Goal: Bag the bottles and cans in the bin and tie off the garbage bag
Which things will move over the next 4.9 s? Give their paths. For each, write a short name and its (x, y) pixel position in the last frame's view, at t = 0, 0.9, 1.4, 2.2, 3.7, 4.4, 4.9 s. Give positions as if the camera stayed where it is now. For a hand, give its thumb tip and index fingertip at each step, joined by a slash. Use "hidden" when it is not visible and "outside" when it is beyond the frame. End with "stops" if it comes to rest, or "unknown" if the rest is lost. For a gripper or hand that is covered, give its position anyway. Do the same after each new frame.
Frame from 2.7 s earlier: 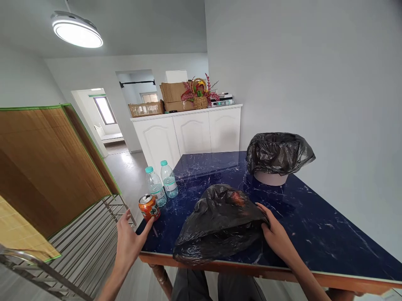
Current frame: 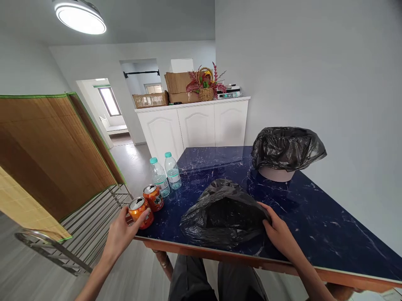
loose black garbage bag: (223, 215) (228, 217) (208, 238) (216, 249) (227, 233) (224, 222) (222, 205)
left hand: (148, 211)/(136, 211) (177, 197)/(183, 189) (145, 226)/(160, 226) (143, 255)/(158, 257) (216, 213)/(214, 196) (186, 258)/(212, 238) (195, 181)/(199, 175)
right hand: (262, 217)/(255, 203) (273, 208)/(260, 189) unknown

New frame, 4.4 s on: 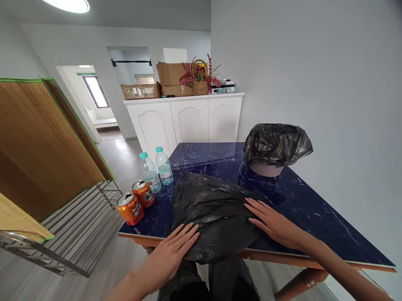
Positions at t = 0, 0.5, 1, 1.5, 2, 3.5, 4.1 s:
loose black garbage bag: (215, 217) (214, 201) (212, 193) (219, 203) (219, 206) (204, 214) (199, 223)
left hand: (177, 255)/(203, 234) (187, 177)/(190, 172) (229, 206)/(227, 193) (207, 194)/(207, 183) (202, 191)/(201, 183) (222, 252)/(220, 231) (178, 214)/(181, 222)
right hand: (251, 221)/(242, 204) (252, 210)/(255, 221) (235, 206)/(232, 192) (235, 212)/(231, 198) (245, 220)/(240, 204) (196, 195)/(191, 195) (216, 222)/(220, 230)

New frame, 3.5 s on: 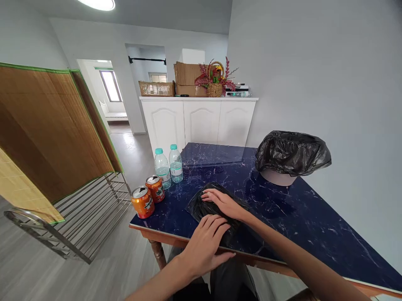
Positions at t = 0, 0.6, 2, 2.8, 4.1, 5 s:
loose black garbage bag: (217, 213) (211, 221) (205, 214) (273, 207) (306, 213) (302, 211)
left hand: (234, 253)/(233, 232) (192, 210)/(193, 218) (199, 215)/(200, 201) (189, 204)/(192, 198) (192, 206)/(193, 198) (192, 205)/(193, 196)
right hand: (209, 194)/(202, 193) (228, 222)/(231, 230) (213, 209)/(209, 199) (275, 197)/(273, 191) (283, 208)/(283, 196) (289, 189)/(288, 178)

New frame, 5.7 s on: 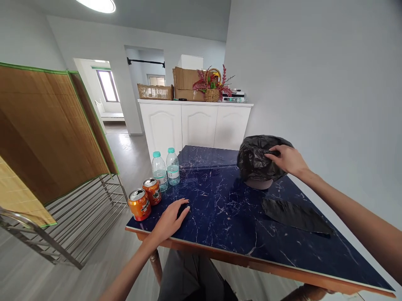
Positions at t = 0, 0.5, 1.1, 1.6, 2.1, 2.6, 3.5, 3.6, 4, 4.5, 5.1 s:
clear plastic bottle with teal cap: (173, 167) (173, 167) (174, 167) (200, 109) (226, 148) (219, 156) hidden hidden hidden hidden hidden
clear plastic bottle with teal cap: (160, 172) (160, 172) (160, 172) (160, 172) (160, 172) (160, 172) (161, 172) (161, 171) (187, 119) (228, 159) (224, 165)
mauve plastic waste bin: (261, 168) (228, 182) stops
black bin liner bag: (263, 158) (229, 172) (231, 169) stops
left hand: (188, 209)/(189, 201) (188, 195)/(191, 192) (178, 152)/(178, 151) (196, 92)/(190, 78) (236, 135)/(231, 130) (225, 160)/(225, 155) (164, 154)/(161, 150) (165, 153)/(163, 150) (184, 106)/(178, 98) (246, 157)/(244, 152) (157, 175)/(149, 168)
right hand: (267, 153)/(269, 151) (242, 173)/(242, 167) (266, 218)/(263, 214) (262, 219)/(257, 215) (262, 219)/(256, 214) (261, 218)/(255, 215) (260, 223)/(254, 219) stops

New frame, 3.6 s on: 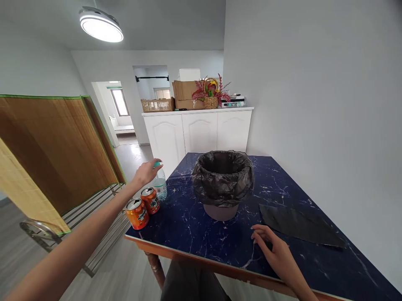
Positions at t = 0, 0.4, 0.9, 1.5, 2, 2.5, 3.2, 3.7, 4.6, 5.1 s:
orange soda can: (151, 201) (151, 201) (151, 201) (151, 201) (170, 153) (219, 171) (219, 171) hidden hidden hidden
orange soda can: (138, 214) (138, 214) (138, 214) (138, 214) (138, 214) (138, 214) (152, 187) (219, 184) stops
clear plastic bottle with teal cap: (160, 181) (171, 135) (220, 168) (217, 174) (217, 174) hidden hidden hidden hidden hidden
black bin liner bag: (223, 177) (223, 177) (223, 177) (223, 177) (223, 177) (223, 177) (223, 177) (223, 177) (219, 194) (220, 177)
left hand: (162, 164)/(160, 161) (161, 127)/(157, 119) (230, 167)/(230, 161) (153, 186)/(148, 179) (172, 157)/(164, 145) (185, 169)/(181, 158) (151, 183)/(145, 172) (211, 151)/(203, 142) (184, 178)/(182, 174) (181, 166)/(175, 168)
right hand: (255, 235)/(252, 231) (254, 235)/(251, 231) (254, 234)/(250, 231) (255, 236)/(252, 233) (254, 235)/(250, 232) (254, 234)/(251, 232) (254, 233)/(250, 231) (254, 232)/(249, 231) (254, 204)/(242, 183) (260, 153)/(259, 143)

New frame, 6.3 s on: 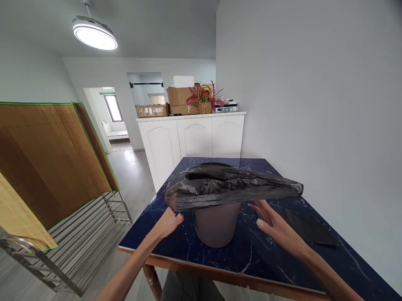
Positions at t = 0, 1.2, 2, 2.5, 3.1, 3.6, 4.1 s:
clear plastic bottle with teal cap: hidden hidden (194, 159) (10, 224) hidden hidden hidden
clear plastic bottle with teal cap: hidden (221, 187) (228, 166) (120, 227) (168, 223) hidden hidden
black bin liner bag: (223, 186) (217, 167) (211, 141) (87, 195) (156, 202) (158, 225) (163, 223)
left hand: (190, 211)/(189, 195) (193, 134)/(192, 133) (164, 67)/(160, 68) unknown
right hand: (256, 216)/(248, 192) (237, 126)/(237, 134) (246, 72)/(243, 76) (146, 74)/(135, 99) (160, 169)/(159, 170) (140, 199)/(138, 210) (164, 189)/(163, 187)

